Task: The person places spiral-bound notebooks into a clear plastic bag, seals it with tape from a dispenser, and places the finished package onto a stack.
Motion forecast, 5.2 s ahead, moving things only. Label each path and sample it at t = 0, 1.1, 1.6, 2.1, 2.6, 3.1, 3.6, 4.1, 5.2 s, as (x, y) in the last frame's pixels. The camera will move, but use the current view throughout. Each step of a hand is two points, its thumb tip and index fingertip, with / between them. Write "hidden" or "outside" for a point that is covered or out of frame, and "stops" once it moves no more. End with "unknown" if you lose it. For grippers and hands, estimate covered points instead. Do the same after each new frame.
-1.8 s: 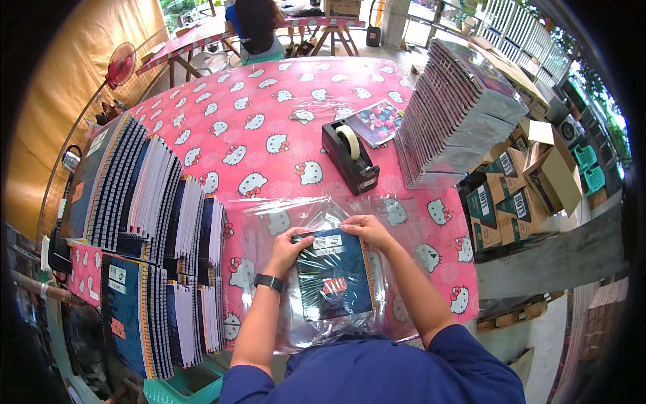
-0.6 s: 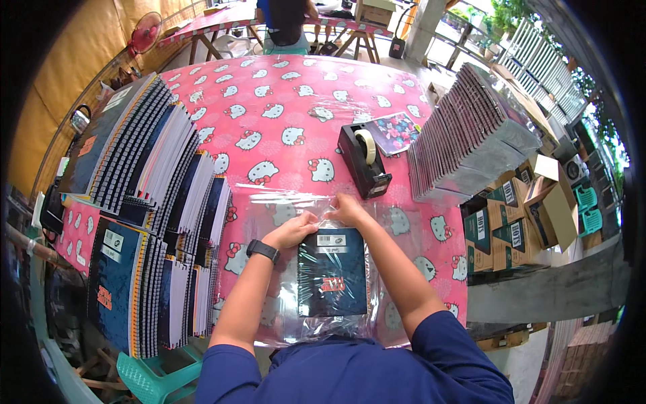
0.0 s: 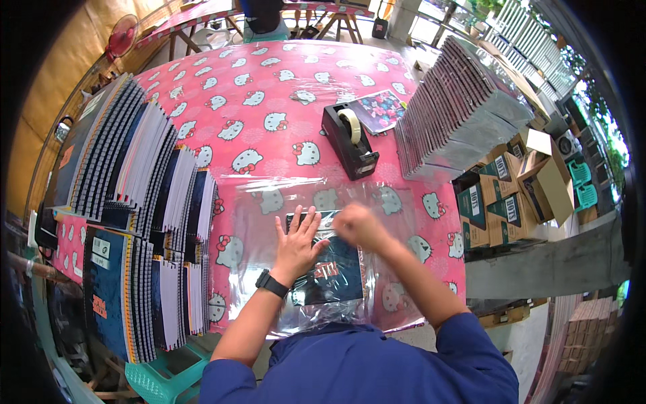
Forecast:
bundle of blue spiral notebooks: (327, 259) (330, 262) (326, 253) (337, 221) (345, 251) (345, 251) (338, 248) (343, 248) (344, 255)
clear plastic wrap: (327, 259) (329, 264) (327, 259) (337, 218) (351, 235) (334, 227) (335, 237) (340, 234) (341, 245)
left hand: (326, 241)/(319, 216) (318, 232)/(318, 220) (293, 259)/(283, 248) (323, 240)/(301, 198) (319, 271)/(315, 245) (253, 240)/(250, 207) (318, 273)/(294, 228) (330, 251)/(334, 216) (322, 309)/(335, 254)
right hand: (339, 222)/(338, 219) (319, 206)/(330, 210) (361, 270)/(368, 251) (359, 247)/(371, 195) (368, 222)/(369, 205) (394, 227)/(385, 202) (356, 268)/(362, 229) (365, 260)/(362, 226) (366, 274)/(336, 239)

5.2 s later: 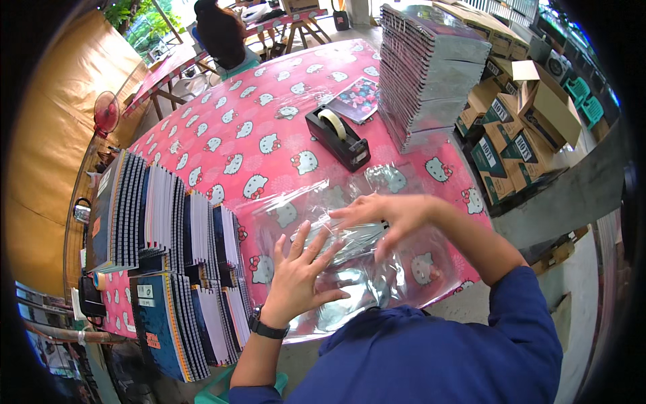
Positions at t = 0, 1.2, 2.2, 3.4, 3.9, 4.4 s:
bundle of blue spiral notebooks: (348, 240) (345, 237) (347, 233) (338, 243) (330, 246) (328, 244)
clear plastic wrap: (345, 232) (340, 228) (342, 218) (334, 232) (324, 237) (327, 247)
left hand: (346, 295)/(342, 243) (338, 283)/(338, 239) (301, 220)/(297, 208) (324, 230)/(315, 218) (317, 230)/(310, 229) (333, 281)/(303, 268)
right hand: (375, 252)/(339, 229) (355, 166)/(364, 167) (343, 175)/(348, 186) (343, 225)/(349, 214) (333, 222)/(336, 217) (342, 262)/(346, 248)

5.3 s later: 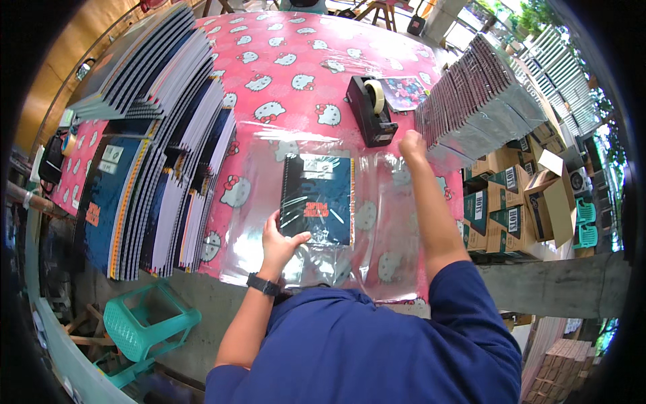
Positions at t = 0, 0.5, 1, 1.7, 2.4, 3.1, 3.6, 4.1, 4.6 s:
bundle of blue spiral notebooks: (317, 200) (315, 201) (370, 206) (529, 80) (522, 68) stops
clear plastic wrap: (317, 200) (314, 201) (370, 206) (529, 81) (522, 68) stops
bundle of blue spiral notebooks: (107, 204) (107, 204) (107, 204) (107, 204) (107, 204) (164, 222) (338, 238) (335, 210) (330, 210)
left hand: (307, 234)/(280, 212) (307, 233)/(279, 211) (330, 234)/(329, 202) (505, 45)/(489, 45) (365, 194)/(377, 155) (126, 234)/(127, 220) (311, 259)/(301, 222) (321, 208)/(319, 203) (321, 202)/(313, 207)
right hand: (395, 141)/(399, 141) (325, 229)/(339, 202) (425, 215)/(407, 196) (543, 85)/(539, 84) (455, 155)/(455, 144) (183, 215)/(188, 193) (347, 258)/(359, 217) (385, 204)/(383, 195) (402, 198)/(407, 194)

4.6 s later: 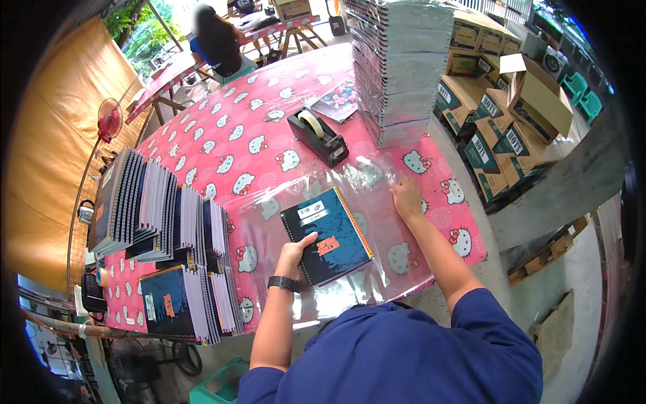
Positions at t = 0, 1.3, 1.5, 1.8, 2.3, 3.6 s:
clear plastic wrap: (338, 237) (358, 233) (354, 237) (352, 237) (350, 235) (326, 242)
left hand: (315, 234)/(315, 240) (377, 216)/(367, 228) (373, 219)/(364, 231) (384, 220)/(373, 231) (360, 227)/(357, 236) (311, 250)/(285, 238)
right hand: (391, 190)/(394, 185) (399, 208)/(407, 212) (402, 211)/(407, 210) (387, 239)/(393, 238) (386, 248)/(392, 229) (336, 245)/(350, 222)

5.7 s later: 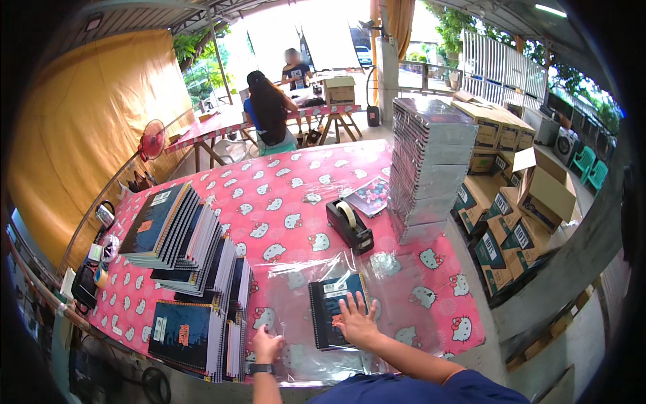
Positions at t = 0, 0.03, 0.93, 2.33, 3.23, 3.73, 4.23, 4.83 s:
bundle of blue spiral notebooks: (340, 311) (339, 311) (342, 311) (342, 311) (342, 311) (342, 311) (348, 310) (338, 289)
clear plastic wrap: (323, 315) (321, 315) (324, 323) (345, 322) (340, 317) (349, 316) (349, 317) (339, 287)
left hand: (275, 337)/(265, 325) (273, 342)/(264, 329) (284, 324)/(274, 312) (336, 322)/(331, 296) (345, 323)/(340, 296) (351, 320)/(346, 293) (340, 311)/(316, 284) (328, 305)/(309, 279)
right hand: (337, 324)/(340, 301) (337, 324)/(338, 300) (330, 313)/(338, 316) (346, 333)/(340, 289) (353, 226)/(361, 217) (387, 246)/(392, 237) (380, 315)/(391, 295) (359, 300)/(366, 263)

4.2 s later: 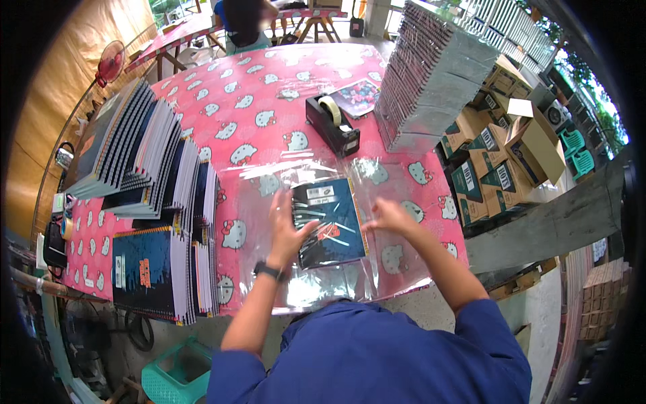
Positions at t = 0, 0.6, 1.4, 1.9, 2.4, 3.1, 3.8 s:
bundle of blue spiral notebooks: (328, 222) (320, 197) (317, 221) (316, 224) (313, 234) (321, 231) (298, 237)
clear plastic wrap: (328, 230) (319, 195) (316, 217) (313, 218) (307, 219) (312, 213) (291, 223)
left hand: (318, 223)/(290, 191) (306, 217)/(283, 185) (291, 236)/(273, 206) (307, 250)/(273, 218) (318, 252)/(269, 206) (295, 246)/(296, 245) (276, 248)/(256, 209)
right hand: (361, 229)/(372, 207) (343, 211)/(353, 167) (356, 217)/(349, 192) (372, 191)/(358, 162) (342, 197)/(330, 193) (353, 213)/(335, 196) (331, 233)/(300, 218)

